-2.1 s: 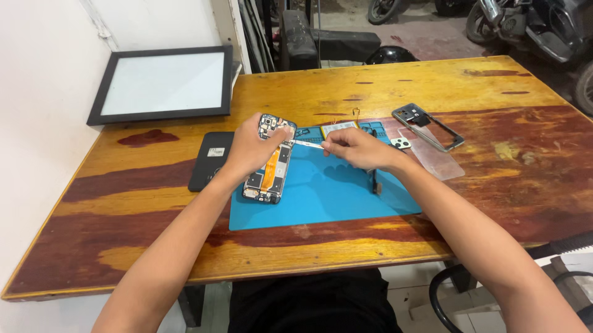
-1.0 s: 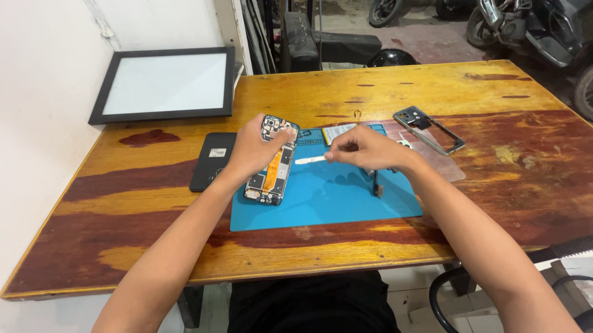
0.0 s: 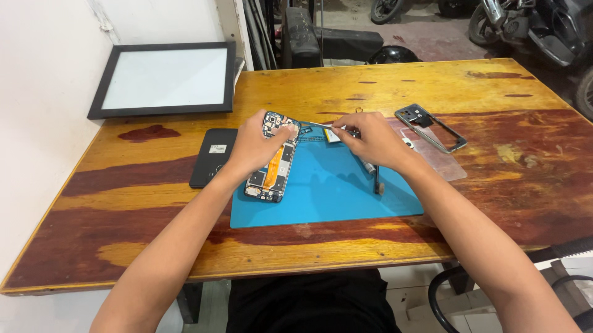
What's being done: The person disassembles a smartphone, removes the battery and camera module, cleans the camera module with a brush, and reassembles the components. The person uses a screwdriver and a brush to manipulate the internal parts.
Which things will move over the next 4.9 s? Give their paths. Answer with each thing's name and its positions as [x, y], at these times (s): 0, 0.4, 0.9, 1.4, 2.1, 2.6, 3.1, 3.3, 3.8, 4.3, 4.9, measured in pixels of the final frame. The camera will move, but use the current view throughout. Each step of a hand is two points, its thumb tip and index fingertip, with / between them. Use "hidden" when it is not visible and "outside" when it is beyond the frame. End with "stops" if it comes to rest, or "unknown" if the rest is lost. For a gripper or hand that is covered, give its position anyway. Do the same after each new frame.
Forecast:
right hand: [335, 132]/[334, 126] [336, 131]/[334, 127] [335, 132]/[335, 127] [333, 132]/[334, 130] [334, 134]/[332, 131] [332, 132]/[334, 130] [335, 131]/[338, 130] [334, 130]/[338, 127] [333, 134]/[336, 129] [335, 129]/[340, 127] [325, 138]/[339, 143]

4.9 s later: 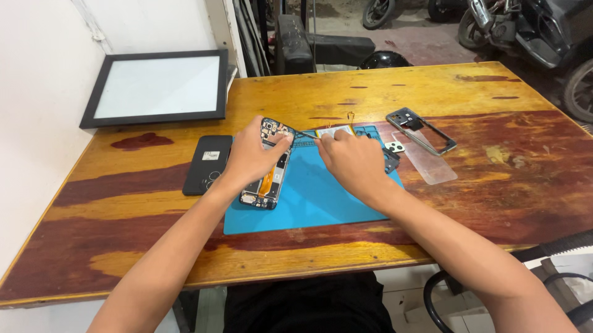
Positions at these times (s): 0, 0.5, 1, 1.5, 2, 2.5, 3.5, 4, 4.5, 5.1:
opened phone chassis with orange flex cable: [268, 167] [268, 168] [262, 169] [259, 173] [263, 171] [263, 173] [264, 176] [273, 176] [266, 179] [265, 180]
phone motherboard with camera module: [276, 132] [280, 134] [283, 137] [284, 141] [285, 140] [287, 139] [295, 145] [306, 149] [307, 149] [312, 150]
thin metal pry tool: [306, 135] [317, 135] [317, 135] [318, 137] [320, 135] [323, 135] [301, 139] [303, 159] stops
left hand: [291, 137]/[275, 134] [295, 139]/[274, 128] [300, 158]/[275, 116] [299, 157]/[285, 123] [298, 159]/[286, 127] [302, 159]/[280, 115] [301, 166]/[296, 132] [309, 181]/[303, 132] stops
right hand: [317, 142]/[331, 147] [324, 138]/[329, 135] [325, 138]/[328, 136] [326, 138]/[329, 135] [326, 139]/[333, 133] [325, 138]/[333, 134] [310, 165]/[310, 135] stops

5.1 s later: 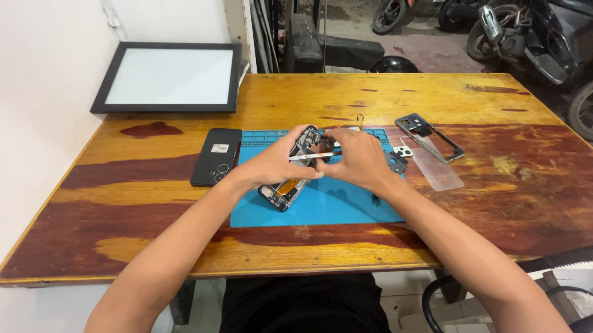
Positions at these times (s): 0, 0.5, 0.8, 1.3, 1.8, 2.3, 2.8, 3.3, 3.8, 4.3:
opened phone chassis with orange flex cable: [292, 172] [287, 175] [262, 174] [256, 179] [214, 189] stops
phone motherboard with camera module: [324, 149] [331, 139] [334, 149] [319, 189] [323, 168] [328, 142] [310, 141] [299, 132] [296, 130] [291, 123]
thin metal pry tool: [312, 156] [320, 147] [334, 137] [317, 176] [322, 152] [330, 120] [374, 142] [362, 138] [345, 132] [370, 106]
black long-handled brush: [354, 186] [354, 186] [354, 186] [354, 186] [354, 186] [354, 186] [364, 175] [364, 126] [304, 127] [322, 103]
left hand: [320, 177]/[315, 131] [304, 157]/[303, 130] [283, 153]/[275, 137] [283, 169]/[275, 141] [302, 167]/[305, 120] [318, 165]/[316, 145] [306, 142]/[304, 140] [300, 136]/[296, 130] [293, 129]/[291, 124] [291, 124]/[288, 114]
right hand: [319, 165]/[325, 136] [330, 153]/[333, 134] [333, 145]/[336, 152] [321, 188]/[321, 186] [328, 162]/[329, 164] [333, 137]/[332, 125] [369, 154]/[388, 147] [378, 113]/[383, 114] [340, 135]/[340, 126] [364, 105]/[363, 127]

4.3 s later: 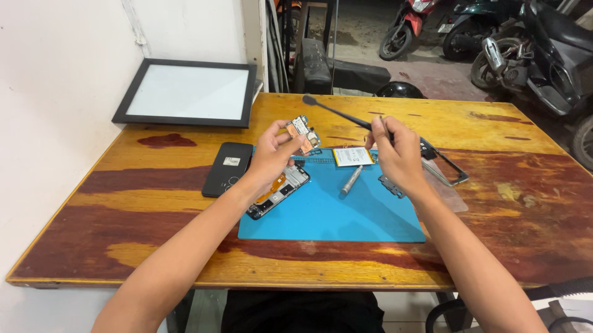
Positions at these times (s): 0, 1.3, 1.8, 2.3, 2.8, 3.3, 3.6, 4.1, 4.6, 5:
phone motherboard with camera module: [303, 135] [329, 157] [327, 156] [282, 127] [287, 129] [293, 130] [290, 126] [293, 123] [306, 165] [310, 157]
black long-handled brush: [347, 117] [338, 123] [330, 127] [324, 136] [324, 136] [338, 128] [337, 133] [329, 139] [331, 139] [341, 137]
left hand: [303, 136]/[301, 126] [331, 154]/[321, 141] [331, 154]/[323, 141] [286, 128]/[290, 118] [286, 144]/[294, 141] [299, 136]/[301, 120] [297, 129]/[297, 119] [293, 123]/[296, 117] [297, 163]/[301, 163] [305, 151]/[304, 150]
right hand: [375, 120]/[373, 141] [353, 144]/[366, 153] [350, 145]/[362, 154] [348, 143]/[366, 155] [351, 135]/[362, 147] [359, 130]/[371, 144] [356, 135]/[365, 146] [352, 139]/[363, 152] [353, 136]/[364, 147] [355, 136]/[365, 148]

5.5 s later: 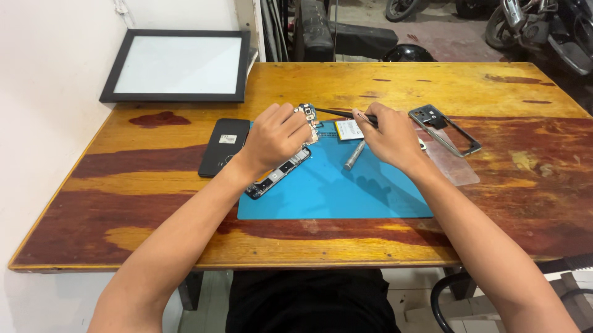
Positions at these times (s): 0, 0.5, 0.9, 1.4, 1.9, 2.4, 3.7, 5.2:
phone motherboard with camera module: [309, 124] [308, 125] [309, 126] [312, 126] [295, 109] [292, 109] [303, 113] [295, 102]
black long-handled brush: [340, 113] [339, 117] [339, 119] [338, 120] [335, 120] [332, 123] [336, 122] [330, 98]
left hand: [309, 133]/[298, 138] [306, 133]/[298, 136] [312, 134]/[302, 134] [307, 135]/[301, 135] [300, 104]/[288, 109] [297, 103]/[288, 107] [306, 128]/[306, 130] [291, 99]/[295, 92]
right hand: [355, 114]/[369, 128] [353, 117]/[367, 128] [351, 119]/[365, 127] [350, 120]/[363, 126] [350, 123]/[363, 127] [349, 123]/[364, 130] [348, 127]/[361, 131] [355, 105]/[369, 121]

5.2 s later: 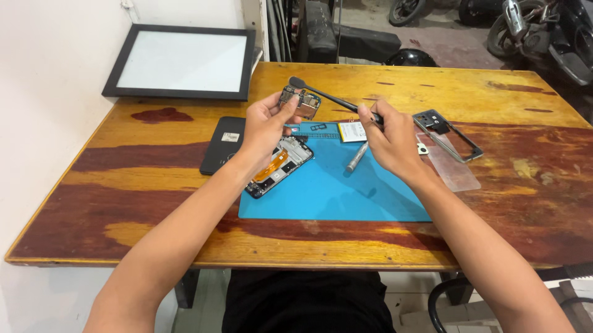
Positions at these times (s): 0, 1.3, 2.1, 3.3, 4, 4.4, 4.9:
phone motherboard with camera module: [300, 103] [280, 92] [303, 105] [297, 102] [297, 105] [293, 98] [293, 101]
black long-handled brush: [335, 100] [337, 98] [330, 111] [329, 119] [325, 116] [321, 119] [323, 123]
left hand: [296, 100]/[300, 93] [272, 87]/[278, 77] [295, 99]/[303, 92] [284, 94]/[297, 98] [278, 96]/[293, 103] stops
right hand: [360, 107]/[373, 124] [363, 106]/[371, 124] [349, 120]/[365, 136] [345, 130]/[358, 144] [347, 122]/[362, 141] [343, 129]/[359, 143] [344, 131]/[363, 142]

